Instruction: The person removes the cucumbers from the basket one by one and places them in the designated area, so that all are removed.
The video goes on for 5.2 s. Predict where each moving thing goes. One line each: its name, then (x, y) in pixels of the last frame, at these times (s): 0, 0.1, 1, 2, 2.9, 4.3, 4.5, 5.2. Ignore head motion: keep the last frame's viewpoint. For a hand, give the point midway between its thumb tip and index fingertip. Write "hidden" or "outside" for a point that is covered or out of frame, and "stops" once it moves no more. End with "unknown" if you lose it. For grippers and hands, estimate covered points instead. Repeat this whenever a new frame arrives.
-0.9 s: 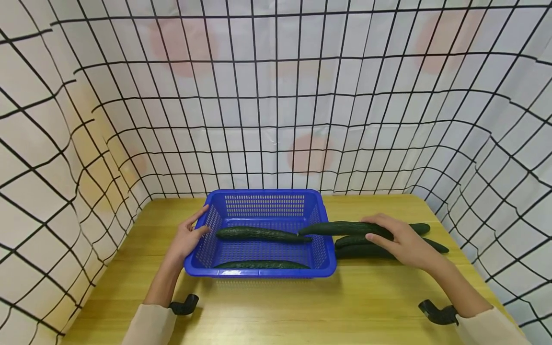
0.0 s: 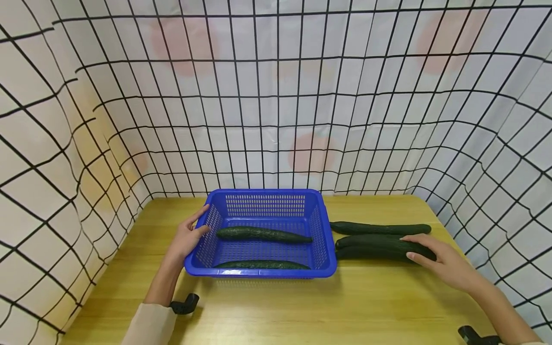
dark green cucumber: (387, 249) (387, 251) (391, 265) stops
right hand: (406, 246) (405, 249) (393, 266) (369, 233) (306, 217) (257, 216) (257, 218) (263, 234)

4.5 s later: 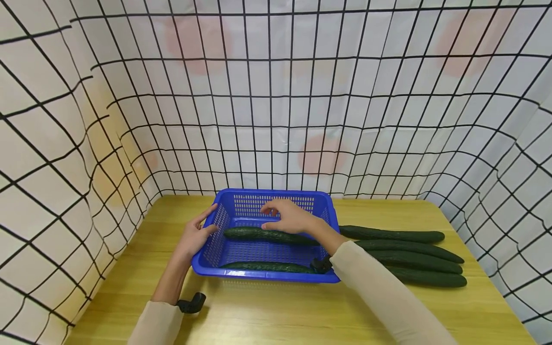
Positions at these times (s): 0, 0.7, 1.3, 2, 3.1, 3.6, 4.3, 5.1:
dark green cucumber: (270, 236) (270, 234) (269, 228) (273, 215) (345, 218) (371, 230) (407, 253) (416, 284)
right hand: (266, 219) (271, 235) (273, 228) (277, 215) (349, 216) (374, 227) (411, 251) (411, 280)

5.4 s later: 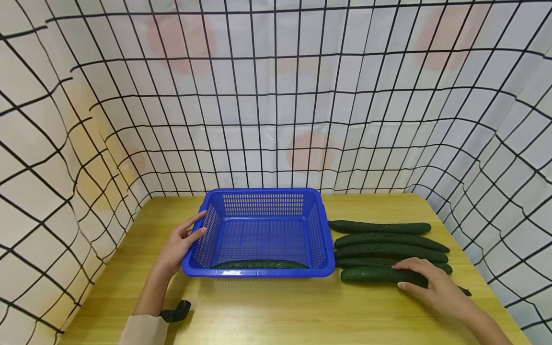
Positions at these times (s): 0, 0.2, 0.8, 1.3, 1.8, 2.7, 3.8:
right hand: (397, 274) (397, 276) (395, 276) (377, 245) (323, 230) (274, 236) (271, 265)

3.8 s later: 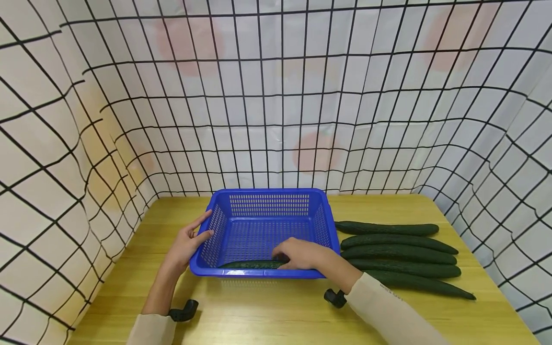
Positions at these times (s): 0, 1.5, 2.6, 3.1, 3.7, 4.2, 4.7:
dark green cucumber: (267, 265) (265, 234) (352, 226) (383, 248) (404, 279) (399, 290) (396, 295)
right hand: (277, 265) (280, 233) (367, 228) (395, 250) (416, 279) (412, 289) (409, 296)

